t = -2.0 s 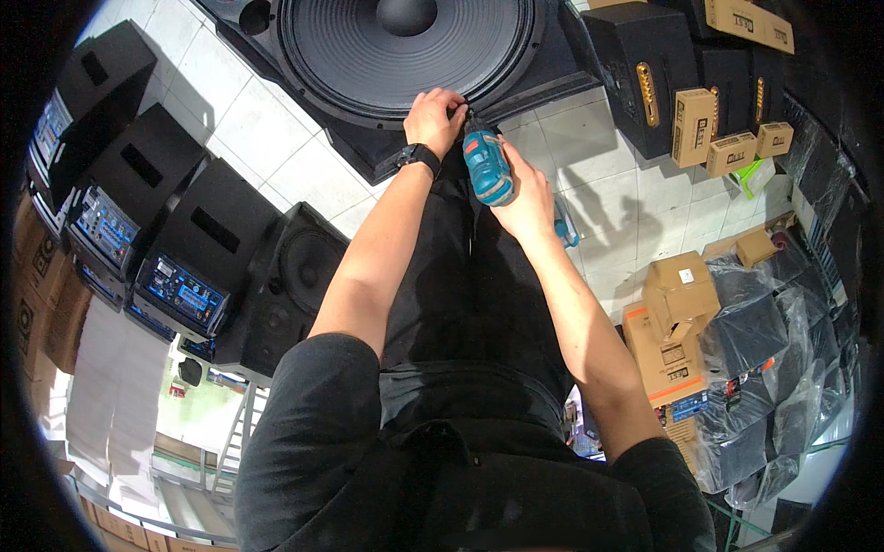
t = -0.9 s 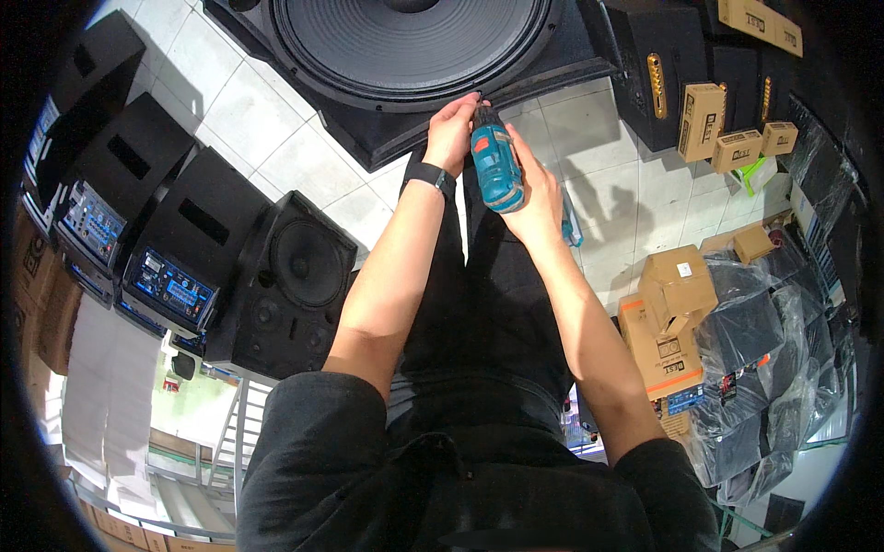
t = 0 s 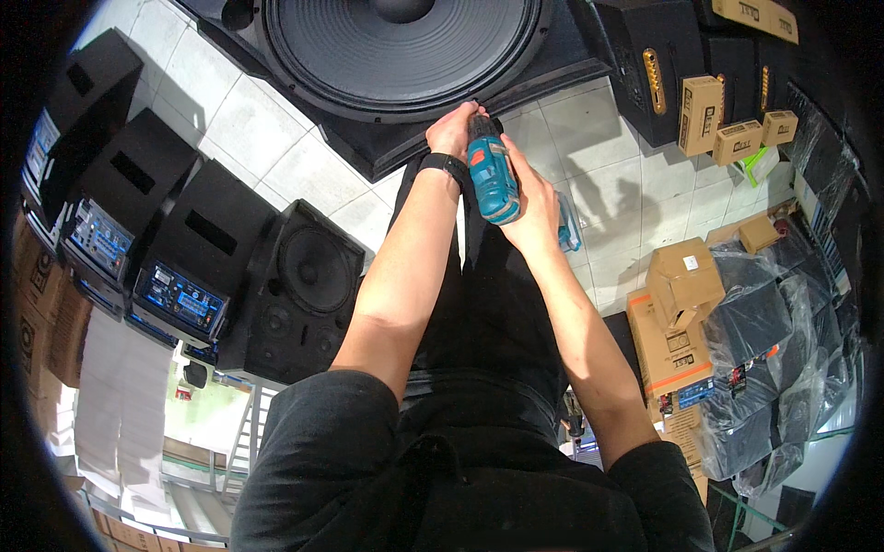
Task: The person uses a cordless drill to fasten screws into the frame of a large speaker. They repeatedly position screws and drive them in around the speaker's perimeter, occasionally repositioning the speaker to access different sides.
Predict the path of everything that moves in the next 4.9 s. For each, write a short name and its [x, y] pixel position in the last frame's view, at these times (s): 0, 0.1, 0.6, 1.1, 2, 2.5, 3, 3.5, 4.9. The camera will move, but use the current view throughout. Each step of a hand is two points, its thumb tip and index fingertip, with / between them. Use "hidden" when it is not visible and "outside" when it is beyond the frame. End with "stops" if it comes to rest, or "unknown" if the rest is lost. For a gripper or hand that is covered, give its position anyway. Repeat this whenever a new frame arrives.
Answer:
teal cordless drill: [492, 175] [491, 175] [488, 168] stops
small dark screw: [478, 105] [479, 104] [478, 106] [473, 103] hidden hidden [469, 94] [462, 78] [466, 89]
left hand: [473, 101]/[475, 105] [472, 100]/[474, 103] [470, 100]/[473, 105] [462, 99]/[467, 104] [471, 108]/[477, 99] [470, 106]/[472, 99] [467, 98]/[463, 91] [465, 91]/[455, 83] [463, 98]/[463, 92]

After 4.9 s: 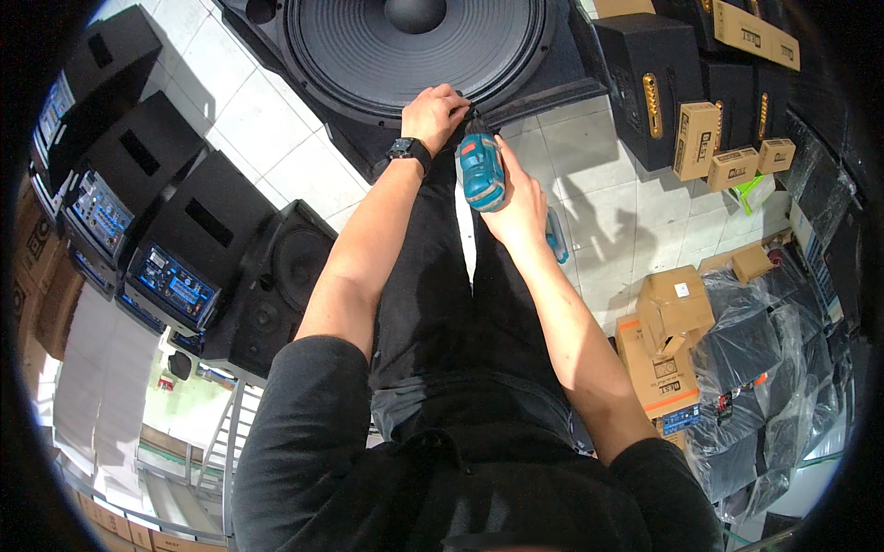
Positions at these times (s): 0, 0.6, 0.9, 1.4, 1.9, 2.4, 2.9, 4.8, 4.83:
teal cordless drill: [481, 170] [483, 168] [484, 168] [482, 167] [496, 173] [493, 177] [492, 185] [486, 169] [486, 169]
left hand: [464, 109]/[465, 104] [467, 109]/[464, 104] [457, 94]/[449, 91] [448, 116]/[454, 115] [530, 185]/[531, 169] [514, 200]/[512, 179] [511, 201]/[507, 182] [478, 119]/[505, 97] [477, 121]/[505, 98]

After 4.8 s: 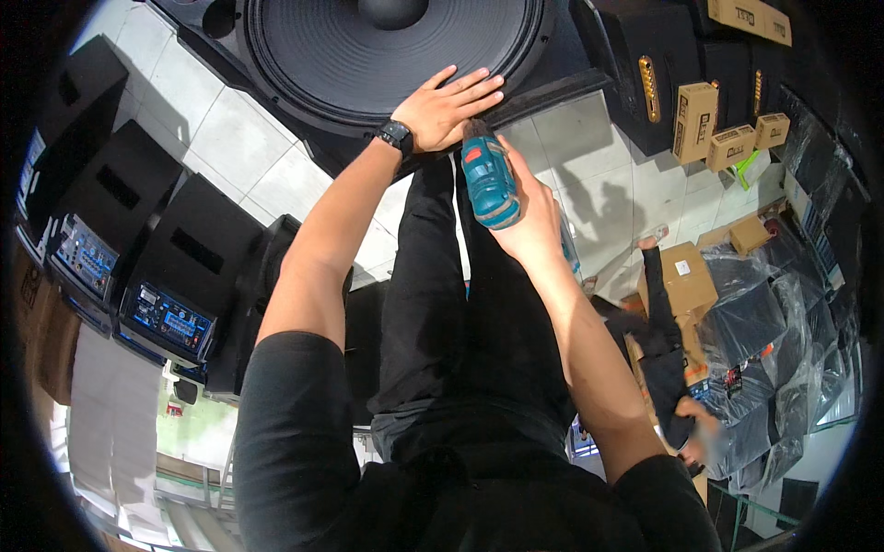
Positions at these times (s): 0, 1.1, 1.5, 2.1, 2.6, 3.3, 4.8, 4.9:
teal cordless drill: [489, 178] [488, 179] [489, 178] [487, 176] [487, 175] [491, 176] [575, 295] [578, 301]
right hand: [479, 198]/[503, 134] [486, 197]/[502, 132] [488, 195]/[502, 131] [489, 195]/[499, 131] [493, 194]/[499, 129] [509, 173]/[489, 129] [578, 302]/[589, 264] [576, 309]/[592, 273]

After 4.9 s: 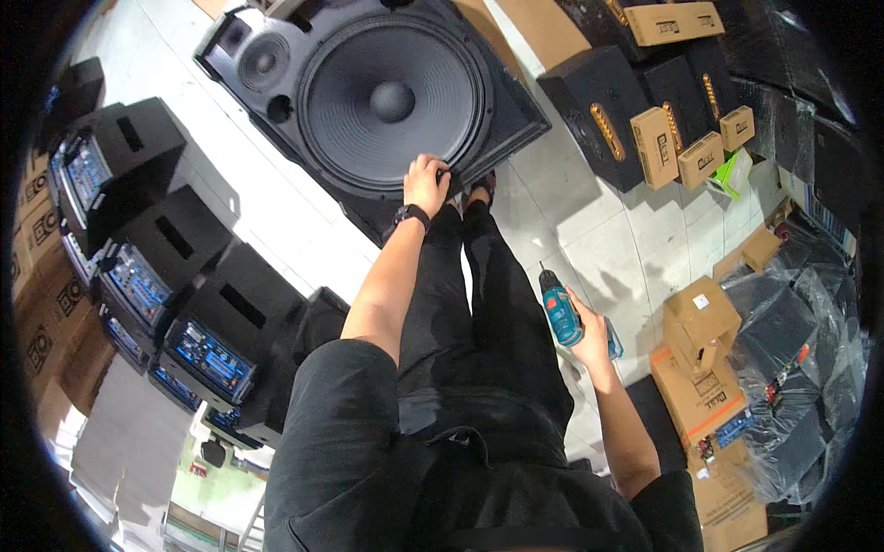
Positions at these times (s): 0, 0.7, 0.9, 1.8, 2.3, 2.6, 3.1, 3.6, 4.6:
teal cordless drill: [561, 312] hidden hidden [616, 143] [606, 134] [605, 126] [640, 170] [560, 169] [601, 164]
right hand: [561, 319]/[568, 286] [563, 312]/[587, 262] [559, 287]/[578, 230] [618, 180]/[607, 112] [615, 179]/[591, 108] [609, 168]/[593, 110] [634, 206]/[627, 163] [554, 205]/[559, 134] [598, 193]/[601, 133]

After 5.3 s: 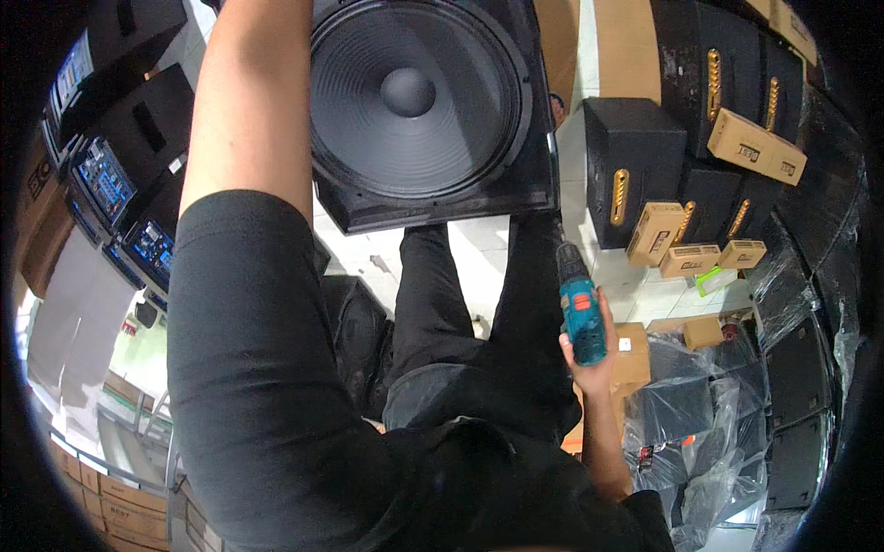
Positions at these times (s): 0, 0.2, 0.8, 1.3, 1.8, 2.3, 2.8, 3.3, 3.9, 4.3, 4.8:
teal cordless drill: [581, 316] [586, 314] [579, 330] [418, 439] [398, 490] [444, 517] outside [463, 491] [383, 446] [378, 407] [458, 379]
small dark screw: hidden hidden hidden [298, 330] [264, 458] [299, 502] [296, 528] [297, 465] [288, 368] [341, 312] [416, 270]
left hand: outside outside [334, 131]/[336, 133] [276, 335]/[288, 318] [252, 455]/[247, 450] [285, 500]/[275, 489] [279, 520]/[272, 521] [273, 455]/[280, 460] [265, 356]/[277, 361] [322, 302]/[336, 303] [396, 261]/[409, 258]
right hand: [562, 337]/[601, 291] [563, 330]/[602, 290] [553, 342]/[591, 298] [405, 422]/[374, 422] [390, 467]/[335, 457] [436, 494]/[379, 490] [449, 525]/outside [437, 471]/[434, 465] [366, 432]/[359, 429] [383, 410]/[369, 391] [463, 375]/[459, 353]

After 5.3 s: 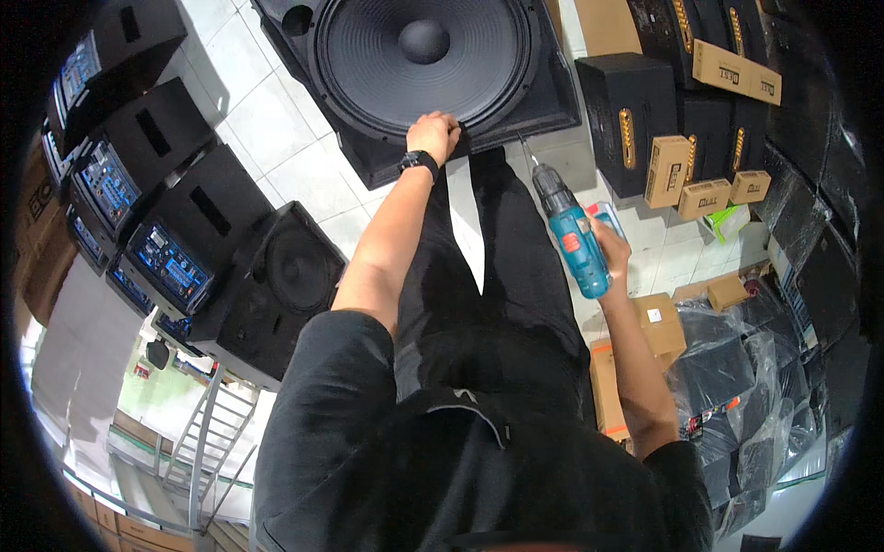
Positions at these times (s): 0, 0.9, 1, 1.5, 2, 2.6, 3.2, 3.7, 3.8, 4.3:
teal cordless drill: [576, 246] [496, 221] [486, 219] [434, 196] [410, 193] [387, 197] [379, 201] [371, 202] [372, 204] [387, 206]
small dark screw: [453, 177] [457, 154] [452, 155] [409, 142] [400, 142] [400, 145] [393, 144] [395, 143] [395, 144] [386, 144]
left hand: [455, 131]/[452, 127] [437, 156]/[450, 152] [435, 152]/[446, 150] [400, 140]/[410, 141] [393, 137]/[400, 141] [394, 139]/[400, 146] [388, 143]/[393, 147] [389, 141]/[396, 148] [388, 143]/[394, 149] [376, 135]/[382, 118]
right hand: [577, 242]/[580, 218] [485, 233]/[493, 205] [477, 232]/[482, 203] [429, 212]/[434, 181] [405, 209]/[414, 185] [375, 209]/[393, 192] [360, 205]/[386, 196] [353, 202]/[372, 196] [353, 201]/[372, 196] [351, 206]/[391, 200]

